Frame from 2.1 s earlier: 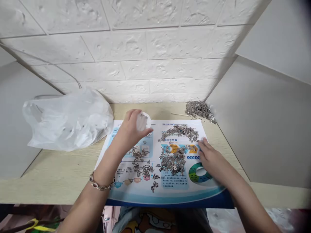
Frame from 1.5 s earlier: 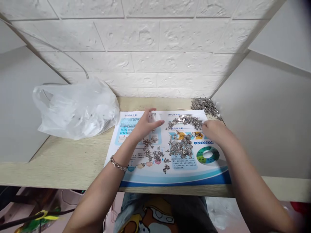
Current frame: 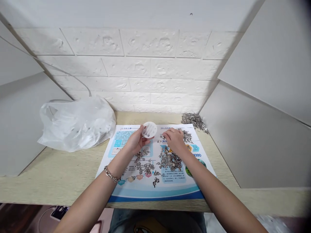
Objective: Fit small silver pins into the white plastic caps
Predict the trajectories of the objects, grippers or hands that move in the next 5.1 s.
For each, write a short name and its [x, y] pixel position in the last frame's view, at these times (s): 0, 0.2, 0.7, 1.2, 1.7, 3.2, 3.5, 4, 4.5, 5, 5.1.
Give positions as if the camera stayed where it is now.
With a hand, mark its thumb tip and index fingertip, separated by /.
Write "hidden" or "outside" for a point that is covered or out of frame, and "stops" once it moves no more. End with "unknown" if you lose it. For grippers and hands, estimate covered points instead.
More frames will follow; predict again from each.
round white plastic cap: [149, 130] [151, 133] [148, 133] [148, 133] [158, 140] [157, 140] [157, 140] [155, 139] [153, 138] [157, 140] [159, 142]
thin wooden stick: hidden hidden hidden hidden hidden hidden hidden [172, 123] [167, 118] [169, 126] [170, 125]
left hand: [145, 126]/[148, 127] [146, 128]/[149, 128] [146, 132]/[146, 128] [144, 131]/[144, 128] [158, 140]/[156, 130] [161, 138]/[160, 135] [160, 136]/[158, 134] [156, 133]/[156, 129] [152, 133]/[154, 130] [154, 134]/[157, 131] [156, 135]/[159, 133]
right hand: [166, 134]/[163, 137] [167, 134]/[164, 137] [168, 134]/[164, 133] [161, 140]/[160, 142] [167, 134]/[163, 128] [163, 138]/[160, 137] [162, 137]/[160, 134] [177, 123]/[175, 125] [173, 122]/[168, 120] [167, 127]/[165, 127] [167, 126]/[164, 129]

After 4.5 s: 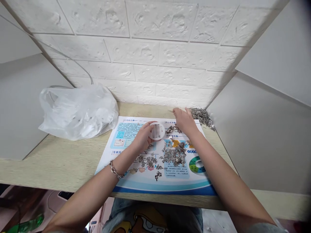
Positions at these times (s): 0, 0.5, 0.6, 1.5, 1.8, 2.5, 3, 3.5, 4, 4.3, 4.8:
round white plastic cap: [157, 131] [161, 134] [163, 136] [160, 136] [161, 134] [160, 136] [161, 134] [160, 133] [157, 124] [159, 128] [155, 122]
thin wooden stick: [173, 111] [176, 120] [177, 118] [169, 123] [175, 122] [171, 124] [168, 125] [170, 124] [177, 122] [174, 124] hidden
left hand: [156, 126]/[158, 123] [158, 127]/[161, 124] [160, 128]/[163, 126] [160, 128]/[164, 127] [160, 126]/[164, 125] [160, 128]/[163, 127] [160, 126]/[163, 124] [157, 124]/[160, 121] [161, 128]/[163, 122] [163, 131]/[166, 122] [159, 126]/[157, 124]
right hand: [178, 115]/[173, 113] [173, 120]/[170, 120] [173, 120]/[169, 122] [165, 125]/[163, 129] [170, 124]/[167, 128] [167, 125]/[165, 129] [166, 127]/[164, 130] [165, 127]/[167, 122] [167, 124]/[165, 123] [165, 127]/[166, 134] [166, 127]/[165, 132]

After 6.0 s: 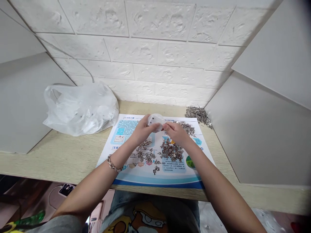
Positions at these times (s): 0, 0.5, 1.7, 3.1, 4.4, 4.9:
round white plastic cap: [156, 122] [165, 131] [162, 130] [159, 132] stops
thin wooden stick: hidden [173, 120] [171, 121] [167, 124] stops
left hand: [160, 124]/[156, 122] [157, 134]/[169, 131] [138, 120]/[139, 123] [137, 121]/[138, 123] [156, 124]/[159, 120] [158, 125]/[160, 127]
right hand: [163, 125]/[163, 133] [167, 122]/[170, 130] [166, 124]/[175, 130] [163, 127]/[170, 133] [164, 125]/[168, 131] [163, 126]/[167, 132]

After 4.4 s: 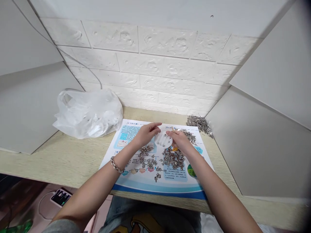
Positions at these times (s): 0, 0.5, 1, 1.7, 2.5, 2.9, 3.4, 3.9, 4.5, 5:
thin wooden stick: [173, 129] [172, 130] [170, 130] [171, 130] [171, 130] [171, 130] [168, 134] stops
left hand: [159, 130]/[162, 127] [161, 131]/[163, 133] [162, 134]/[164, 135] [160, 135]/[163, 135] [162, 133]/[163, 136] [165, 133]/[165, 138] [166, 137]/[170, 135] [169, 142]/[173, 135] [168, 143]/[173, 133] [166, 143]/[169, 129]
right hand: [167, 131]/[170, 138] [166, 132]/[170, 138] [165, 133]/[168, 139] [165, 132]/[169, 138] [165, 132]/[169, 138] [165, 132]/[169, 138] [166, 135]/[162, 134] [165, 135]/[165, 137] [165, 135]/[166, 138] [165, 136]/[163, 137]

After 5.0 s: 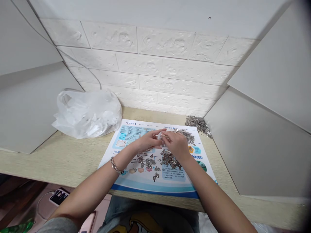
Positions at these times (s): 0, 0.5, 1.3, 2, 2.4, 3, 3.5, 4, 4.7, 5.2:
left hand: [164, 143]/[168, 129] [164, 145]/[169, 131] [164, 144]/[171, 132] [164, 144]/[171, 134] [164, 143]/[170, 132] [160, 146]/[169, 131] [159, 145]/[168, 131] stops

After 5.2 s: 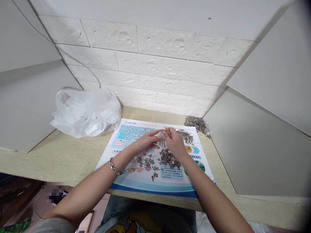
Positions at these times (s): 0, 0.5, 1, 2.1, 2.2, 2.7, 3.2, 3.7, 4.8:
thin wooden stick: [168, 131] [168, 132] [167, 131] [173, 128] [173, 129] [169, 133] [166, 132] stops
right hand: [165, 132]/[166, 137] [165, 132]/[167, 137] [165, 132]/[166, 136] [167, 126]/[167, 135] [167, 126]/[167, 135] [164, 133]/[163, 134] stops

